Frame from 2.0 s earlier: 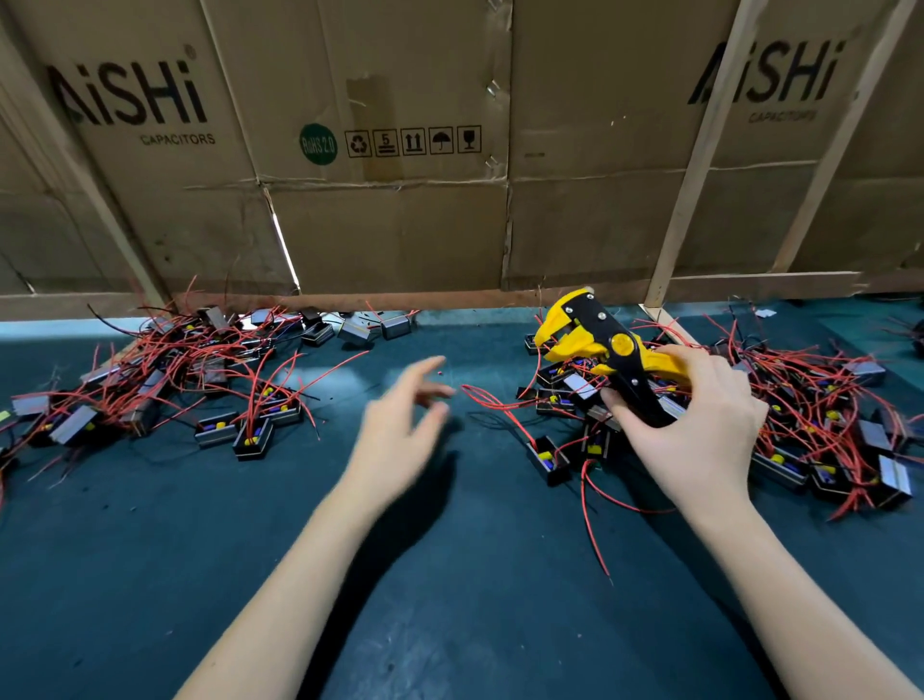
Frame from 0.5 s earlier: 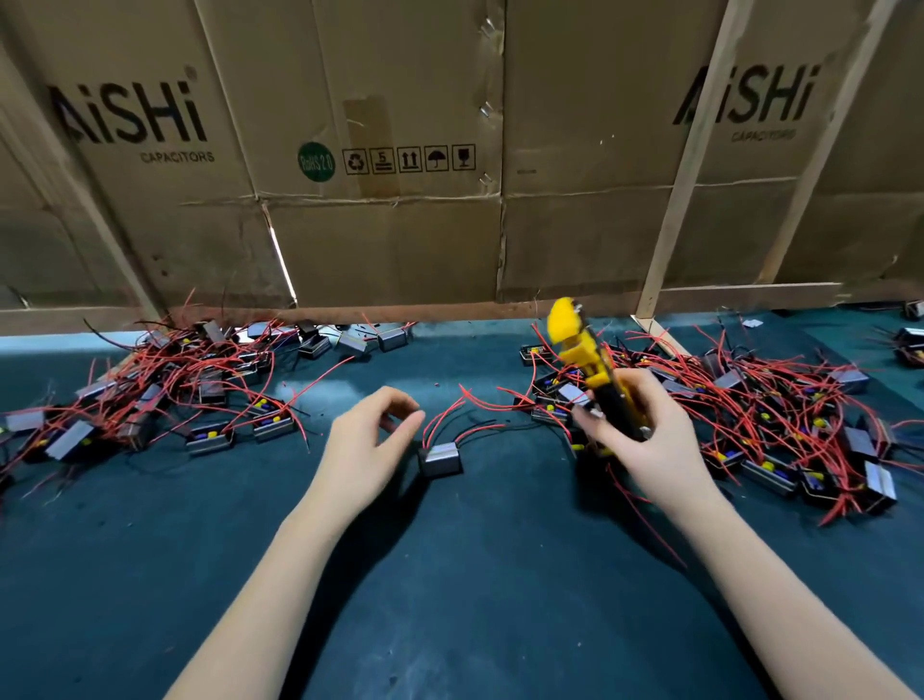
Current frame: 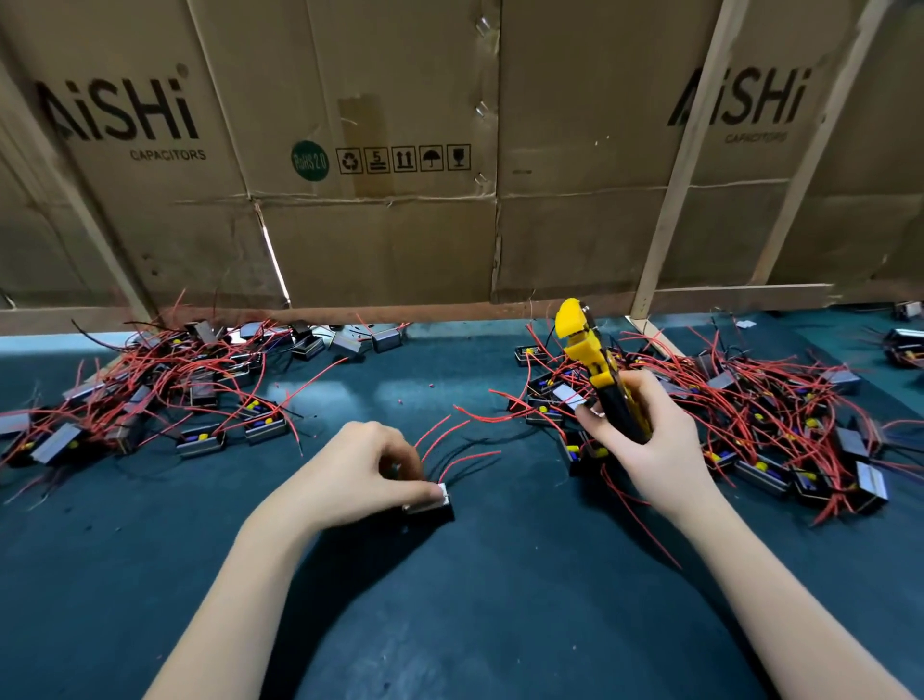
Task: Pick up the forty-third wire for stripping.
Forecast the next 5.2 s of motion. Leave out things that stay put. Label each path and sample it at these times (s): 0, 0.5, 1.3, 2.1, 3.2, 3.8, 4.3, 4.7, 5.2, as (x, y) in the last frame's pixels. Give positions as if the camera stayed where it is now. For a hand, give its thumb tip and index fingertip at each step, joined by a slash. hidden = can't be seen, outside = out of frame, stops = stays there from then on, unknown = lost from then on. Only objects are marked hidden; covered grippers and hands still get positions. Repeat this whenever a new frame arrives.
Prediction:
yellow and black wire stripper: (595, 367) (596, 364) (559, 394) (556, 397) (541, 401) (533, 411) stops
black capacitor with red wires: (427, 499) (433, 465) (452, 499) (435, 516) (420, 532) (435, 530) (446, 529) (456, 528) (444, 526)
left hand: (448, 498)/(422, 492) (441, 473)/(455, 454) (460, 440)/(473, 444) (471, 435)/(468, 451) (455, 447)/(456, 461) (461, 453)/(455, 465) (465, 453)/(462, 465) (470, 447)/(471, 463) (464, 454)/(471, 470)
right hand: (584, 415)/(595, 394) (585, 416)/(598, 391) (570, 439)/(607, 412) (570, 442)/(606, 414) (562, 436)/(599, 409) (559, 446)/(593, 413) stops

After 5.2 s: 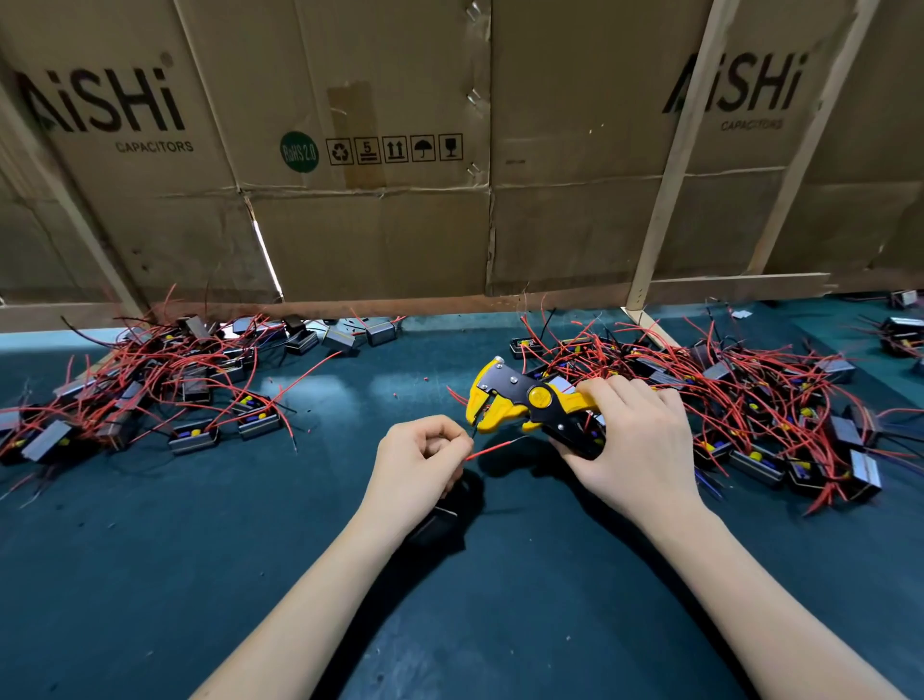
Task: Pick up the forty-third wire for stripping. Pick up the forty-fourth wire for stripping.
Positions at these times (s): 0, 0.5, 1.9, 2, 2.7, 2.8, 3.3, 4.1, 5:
yellow and black wire stripper: (527, 400) (542, 392) (536, 391) (535, 392) (536, 394) (536, 394) (577, 373) (593, 357) (609, 343)
black capacitor with red wires: (437, 520) (427, 515) (435, 503) (437, 503) (438, 502) (438, 503) (439, 489) (524, 419) (524, 419)
black capacitor with red wires: (258, 421) (258, 421) (258, 421) (258, 421) (258, 421) (258, 421) (258, 421) hidden (412, 467)
black capacitor with red wires: (247, 403) (247, 403) (247, 403) (247, 403) (247, 403) (247, 403) (247, 403) hidden (360, 411)
left hand: (458, 447)/(465, 463) (451, 431)/(457, 431) (462, 419)/(468, 458) (462, 421)/(468, 458) (459, 417)/(468, 454) (459, 417)/(468, 453) (456, 417)/(440, 415) (264, 442)/(255, 423) (392, 478)/(421, 406)
right hand: (558, 435)/(585, 405) (568, 429)/(602, 394) (556, 433)/(593, 403) (555, 432)/(593, 405) (556, 433)/(594, 413) (558, 433)/(594, 417) (584, 414)/(623, 380) (585, 405)/(619, 367) (591, 389)/(623, 368)

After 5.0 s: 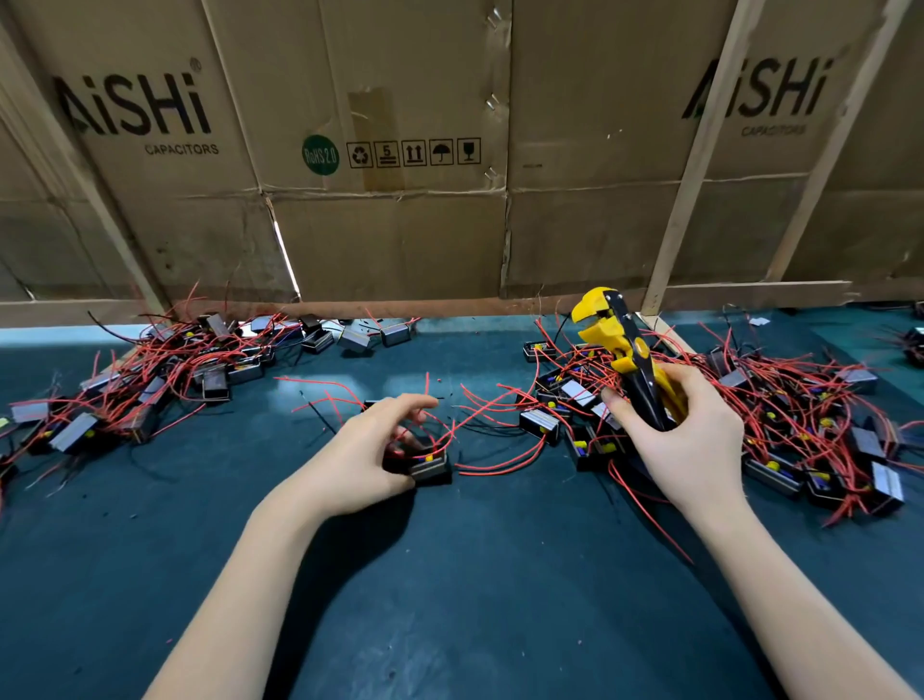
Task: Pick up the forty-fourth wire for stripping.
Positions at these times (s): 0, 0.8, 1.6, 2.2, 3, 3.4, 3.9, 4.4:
yellow and black wire stripper: (625, 348) (616, 353) (622, 353) (626, 351) (566, 381) (566, 391) (570, 391) (544, 404)
black capacitor with red wires: (427, 466) (391, 450) (391, 450) (391, 450) (463, 504) (451, 504) (464, 510) (456, 508)
black capacitor with red wires: hidden (324, 437) (162, 438) stops
left hand: (406, 477)/(435, 407) (343, 456)/(349, 430) (371, 393)/(344, 432) (396, 423)/(374, 419) (487, 436)/(502, 457) (482, 446)/(488, 471) (501, 478)/(502, 485) (492, 446)/(485, 470)
right hand: (606, 394)/(639, 373) (601, 399)/(634, 374) (601, 396)/(637, 381) (602, 395)/(638, 379) (583, 434)/(616, 388) (595, 444)/(618, 399) (599, 446)/(619, 400) (586, 447)/(600, 398)

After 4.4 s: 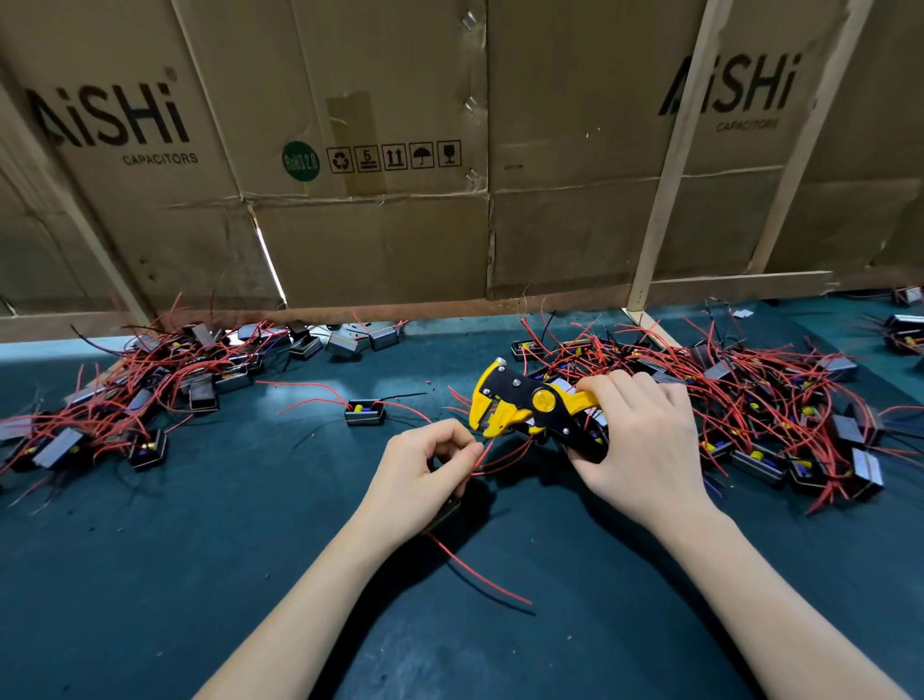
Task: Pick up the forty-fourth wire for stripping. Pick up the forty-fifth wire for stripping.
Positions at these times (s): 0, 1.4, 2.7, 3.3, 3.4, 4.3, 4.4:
yellow and black wire stripper: (530, 403) (549, 393) (532, 412) (579, 366) (579, 363) (561, 374) (547, 383)
black capacitor with red wires: (443, 509) (435, 501) hidden (499, 434) stops
black capacitor with red wires: (364, 413) (364, 413) (364, 413) (364, 413) (364, 413) (435, 460) (441, 466)
left hand: (479, 447)/(472, 470) (473, 437)/(481, 468) (481, 458)/(480, 484) (448, 430)/(444, 374) (403, 415)/(397, 366) (422, 411)/(426, 409) (430, 411)/(436, 410)
right hand: (573, 444)/(584, 395) (578, 431)/(606, 393) (570, 443)/(593, 413) (592, 411)/(629, 368) (589, 408)/(632, 360) (565, 421)/(606, 373) (559, 427)/(596, 378)

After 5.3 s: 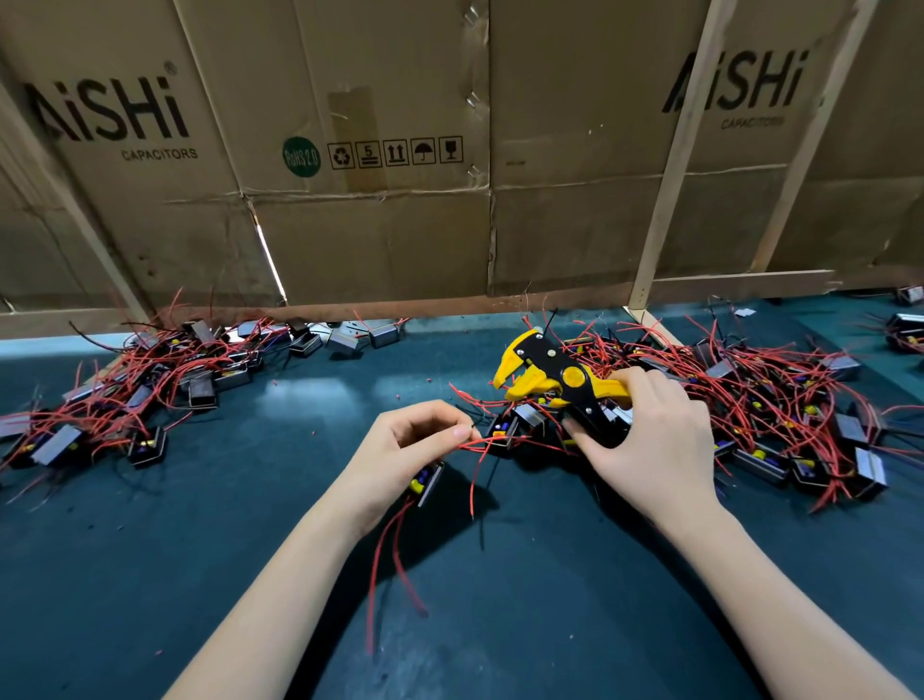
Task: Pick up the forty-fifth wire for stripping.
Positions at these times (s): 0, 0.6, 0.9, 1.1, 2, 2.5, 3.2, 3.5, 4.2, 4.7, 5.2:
yellow and black wire stripper: (557, 377) (524, 402) (523, 404) (522, 405) (564, 388) (545, 393) (536, 394) (535, 399) (579, 368) stops
black capacitor with red wires: (426, 482) (424, 488) (421, 490) (420, 491) (417, 491) (429, 494) (442, 502) (431, 501) (454, 496) (502, 447) (502, 447)
left hand: (468, 434)/(471, 442) (461, 433)/(466, 450) (461, 431)/(464, 452) (460, 433)/(463, 451) (447, 431)/(462, 453) (465, 430)/(466, 459) (470, 428)/(474, 460) (469, 432)/(467, 463) (470, 464)/(469, 469) (380, 412)/(386, 384) (220, 445)/(222, 434)
right hand: (566, 420)/(611, 390) (544, 442)/(588, 411) (545, 445)/(586, 415) (545, 445)/(582, 415) (580, 433)/(617, 397) (568, 437)/(607, 410) (554, 438)/(595, 411) (563, 440)/(596, 421) (591, 410)/(633, 377) stops

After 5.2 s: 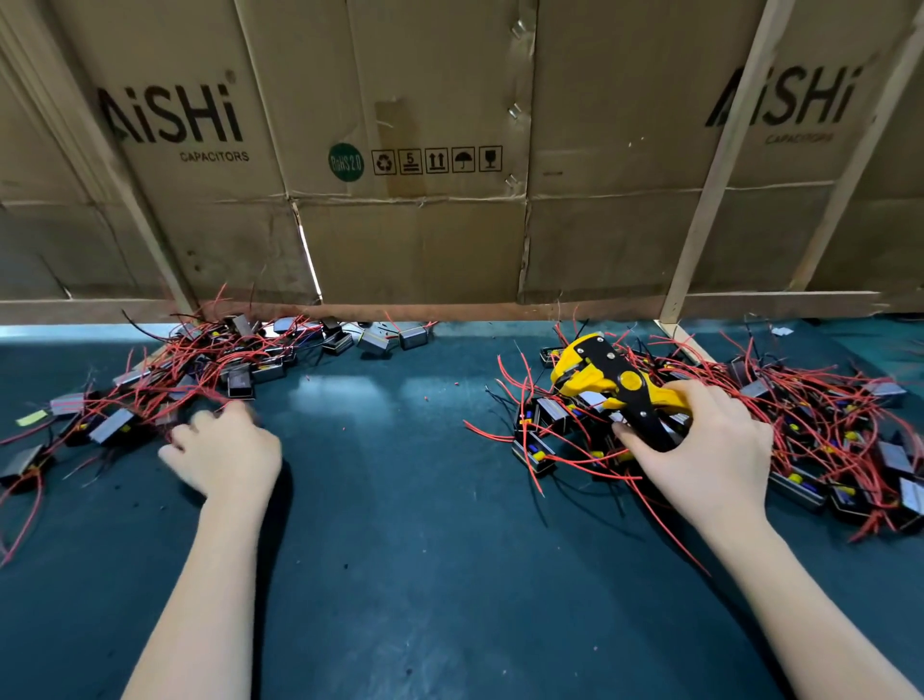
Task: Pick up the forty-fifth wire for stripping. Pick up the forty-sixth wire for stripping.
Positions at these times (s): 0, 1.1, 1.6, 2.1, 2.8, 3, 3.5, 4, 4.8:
yellow and black wire stripper: (615, 380) (618, 372) (605, 374) (621, 381) (623, 367) (610, 377) (568, 403) (567, 408) (586, 397)
black capacitor with red wires: hidden (500, 485) (391, 438) (457, 483) (479, 489) (476, 484) (505, 506) (485, 506) (466, 493)
left hand: (256, 435)/(259, 424) (474, 436)/(444, 475) (406, 371)/(425, 384) (477, 441)/(490, 440) (489, 439)/(496, 436) (498, 438)/(499, 442) (505, 442)/(505, 448) (505, 445)/(503, 451) (489, 444)/(497, 449)
right hand: (618, 425)/(660, 396) (619, 418)/(664, 390) (592, 426)/(567, 463) (589, 392)/(569, 411) (603, 403)/(628, 374) (616, 417)/(659, 377) (586, 438)/(636, 408) (590, 441)/(634, 421) (610, 431)/(655, 409)

